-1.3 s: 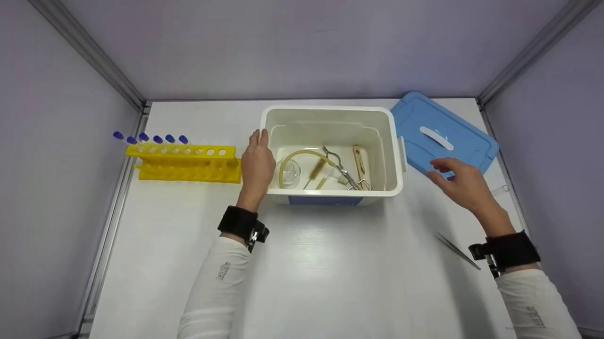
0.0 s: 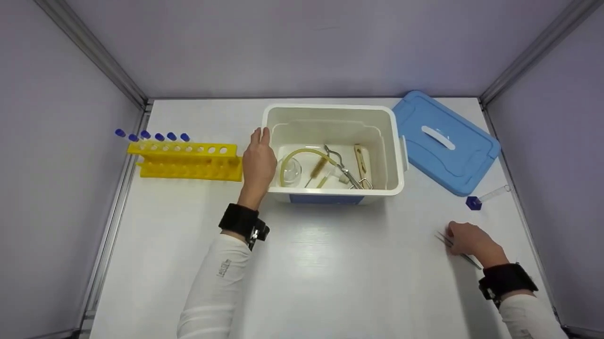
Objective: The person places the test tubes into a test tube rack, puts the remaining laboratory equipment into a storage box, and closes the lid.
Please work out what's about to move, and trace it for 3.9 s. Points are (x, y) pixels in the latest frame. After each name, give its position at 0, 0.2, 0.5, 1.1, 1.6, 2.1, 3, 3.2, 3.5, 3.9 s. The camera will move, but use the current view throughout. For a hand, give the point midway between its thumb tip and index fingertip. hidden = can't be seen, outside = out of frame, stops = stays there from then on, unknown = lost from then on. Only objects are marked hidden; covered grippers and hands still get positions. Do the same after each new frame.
metal tweezers: (457, 249) (457, 248) (451, 241) (442, 214) (434, 194) (424, 167) (379, 151) (372, 158) (365, 164) hidden
right hand: (452, 242) (449, 242) (442, 236) (435, 207) (431, 187) (420, 161) (377, 144) (368, 150) (365, 164) unknown

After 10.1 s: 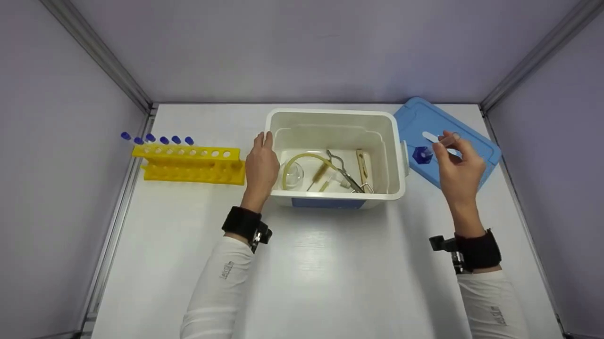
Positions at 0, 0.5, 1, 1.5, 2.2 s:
graduated cylinder with blue hexagonal base: (435, 149) (406, 149) (391, 151) (379, 157) hidden
right hand: (436, 144) (409, 143) (391, 145) (375, 148) unknown

